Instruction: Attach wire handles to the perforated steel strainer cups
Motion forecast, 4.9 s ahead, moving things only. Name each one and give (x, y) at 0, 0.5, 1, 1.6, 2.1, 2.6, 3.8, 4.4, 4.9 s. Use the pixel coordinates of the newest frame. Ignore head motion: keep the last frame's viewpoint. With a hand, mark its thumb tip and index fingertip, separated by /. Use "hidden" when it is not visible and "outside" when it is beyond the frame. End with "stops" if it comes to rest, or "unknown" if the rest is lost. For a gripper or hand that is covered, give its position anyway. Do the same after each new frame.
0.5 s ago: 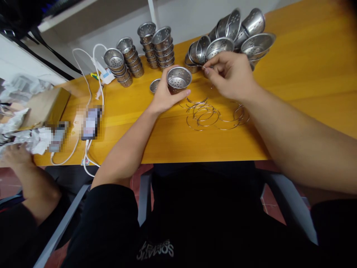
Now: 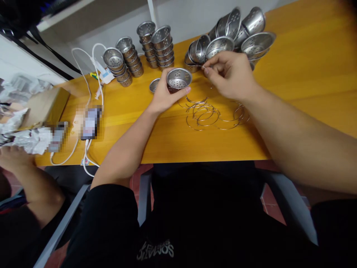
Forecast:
perforated steel strainer cup: (178, 80) (178, 77) (180, 81) (186, 85) (188, 85) (188, 86) (186, 87) (185, 86) (183, 83)
curved wire handle: (204, 70) (203, 70) (203, 70) (197, 76) (197, 76) (197, 77) (192, 87) (193, 84) (189, 83)
left hand: (187, 92)/(179, 69) (185, 91)/(178, 66) (187, 92)/(180, 69) (194, 101)/(187, 73) (195, 101)/(189, 72) (197, 100)/(189, 74) (189, 98)/(188, 78) (191, 98)/(188, 78) (190, 96)/(183, 74)
right hand: (203, 71)/(200, 72) (201, 71)/(199, 73) (196, 71)/(197, 71) (188, 76)/(191, 80) (186, 80)/(192, 81) (184, 79)/(191, 77) (186, 95)/(194, 88) (188, 89)/(192, 87) (190, 93)/(188, 88)

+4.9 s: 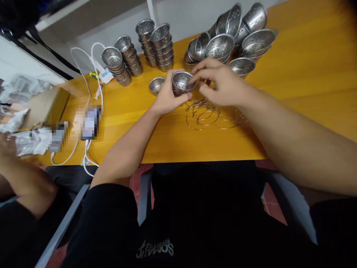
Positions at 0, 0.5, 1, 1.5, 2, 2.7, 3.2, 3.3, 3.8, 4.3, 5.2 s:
perforated steel strainer cup: (182, 83) (184, 81) (251, 32) (246, 58) stops
perforated steel strainer cup: (157, 86) (157, 86) (157, 86) (157, 86) (160, 84) (161, 81) (168, 80) (169, 80) (173, 78) (178, 81) (176, 82)
curved wire handle: hidden hidden hidden hidden hidden (194, 102) (193, 101) (193, 100) (199, 78) (202, 70) (202, 72)
left hand: (189, 96)/(183, 73) (189, 96)/(183, 66) (190, 95)/(184, 64) (189, 92)/(186, 66) (173, 86)/(159, 63) (172, 86)/(158, 65) (177, 91)/(164, 64) (177, 90)/(165, 64) (182, 90)/(171, 69) (186, 94)/(179, 74) (186, 97)/(177, 73)
right hand: (189, 92)/(188, 87) (185, 98)/(184, 84) (228, 59)/(234, 19) (227, 75)/(240, 60) unknown

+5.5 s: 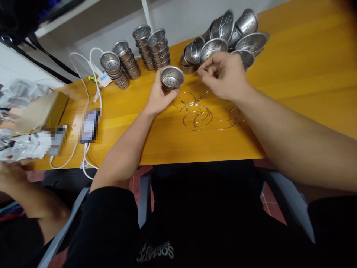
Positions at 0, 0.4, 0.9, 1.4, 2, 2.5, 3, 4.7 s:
perforated steel strainer cup: (172, 78) (174, 79) (181, 87) (185, 88) (188, 90) (182, 89) (183, 89) (244, 54)
curved wire handle: (199, 73) (199, 73) (190, 79) (194, 79) (192, 81) (189, 86) (187, 88) hidden
left hand: (176, 93)/(170, 68) (177, 94)/(170, 70) (184, 103)/(183, 78) (189, 100)/(185, 77) (195, 107)/(189, 80) (188, 102)/(186, 82) (189, 103)/(186, 83) (181, 96)/(179, 81)
right hand: (190, 74)/(198, 76) (189, 75)/(199, 75) (181, 81)/(188, 82) (181, 80)/(192, 82) (181, 82)/(187, 81) (183, 90)/(191, 86) (180, 93)/(191, 89) (240, 66)/(253, 56)

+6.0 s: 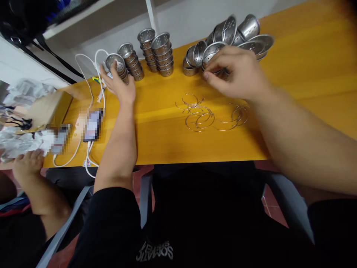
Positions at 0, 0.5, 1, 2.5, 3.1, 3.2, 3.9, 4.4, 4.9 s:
perforated steel strainer cup: (115, 64) (112, 69) (109, 69) (159, 82) (160, 82) (159, 81) (179, 79) (179, 83) (192, 88)
perforated steel strainer cup: hidden (118, 72) (116, 72) (162, 91) (163, 95) (164, 95) (162, 90) stops
curved wire handle: hidden hidden hidden (196, 102) (210, 87) (210, 83) (210, 77) (210, 79) (199, 80)
left hand: (129, 73)/(117, 63) (122, 78)/(114, 78) (117, 78)/(113, 79) (168, 89)/(155, 76) (170, 91)/(159, 78) (171, 89)/(159, 75) (188, 92)/(177, 68) (190, 94)/(178, 73) (200, 105)/(189, 77)
right hand: (200, 77)/(203, 79) (198, 79)/(203, 81) (197, 82)/(201, 84) (195, 103)/(196, 104) (194, 75)/(195, 78) (196, 72)/(196, 76) (198, 68)/(200, 73) (194, 71)/(201, 75) (190, 74)/(188, 74)

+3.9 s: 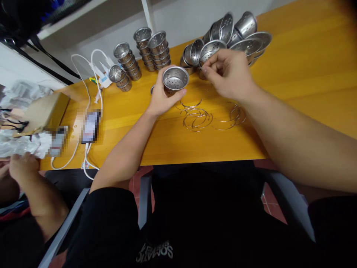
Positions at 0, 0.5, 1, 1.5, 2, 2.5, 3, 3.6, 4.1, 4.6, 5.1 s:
perforated steel strainer cup: (175, 79) (175, 82) (187, 88) (188, 89) (187, 89) (179, 85) (184, 87) (184, 88) (180, 84) stops
curved wire handle: (207, 76) (207, 78) (196, 79) (194, 80) (194, 80) (189, 83) (190, 85) (189, 87) (189, 79) (187, 84) hidden
left hand: (185, 91)/(174, 67) (188, 93)/(175, 72) (198, 104)/(186, 76) (200, 104)/(187, 79) (196, 106)/(186, 77) (185, 91)/(184, 80) (191, 102)/(186, 80) (191, 100)/(187, 81) (188, 96)/(181, 74) (187, 99)/(180, 75) (186, 98)/(179, 70)
right hand: (195, 67)/(197, 72) (191, 70)/(198, 74) (187, 74)/(186, 73) (185, 77)/(188, 81) (186, 78)/(192, 82) (189, 85)/(188, 84) (188, 87)/(192, 88) (182, 90)/(193, 89) (186, 83)/(187, 81) (187, 91)/(186, 90) (185, 96)/(183, 91)

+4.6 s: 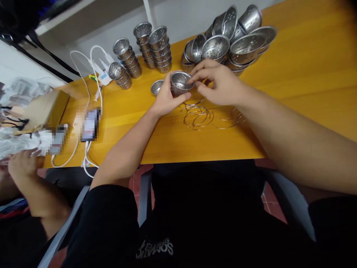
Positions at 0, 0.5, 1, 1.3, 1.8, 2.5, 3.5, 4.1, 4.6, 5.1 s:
perforated steel strainer cup: (181, 83) (182, 81) (242, 17) (253, 25) (249, 34) (252, 32) stops
perforated steel strainer cup: (157, 88) (157, 88) (157, 88) (157, 88) (157, 88) (160, 82) (168, 80) (173, 82) (177, 86) (178, 86)
curved wire handle: hidden hidden hidden hidden hidden hidden (190, 99) (196, 87) (197, 80) (199, 80)
left hand: (187, 97)/(181, 72) (186, 96)/(180, 67) (183, 91)/(179, 69) (182, 88)/(179, 72) (182, 87)/(177, 73) (169, 89)/(155, 69) (181, 89)/(168, 72) (183, 93)/(173, 69) (187, 99)/(178, 78) (187, 101)/(180, 79)
right hand: (188, 89)/(186, 88) (185, 94)/(183, 89) (236, 35)/(241, 24) (256, 32)/(260, 27) (246, 44)/(250, 32) (195, 104)/(194, 93) (187, 100)/(188, 100) (183, 81)/(192, 83) (186, 78)/(190, 79) (189, 76)/(190, 77)

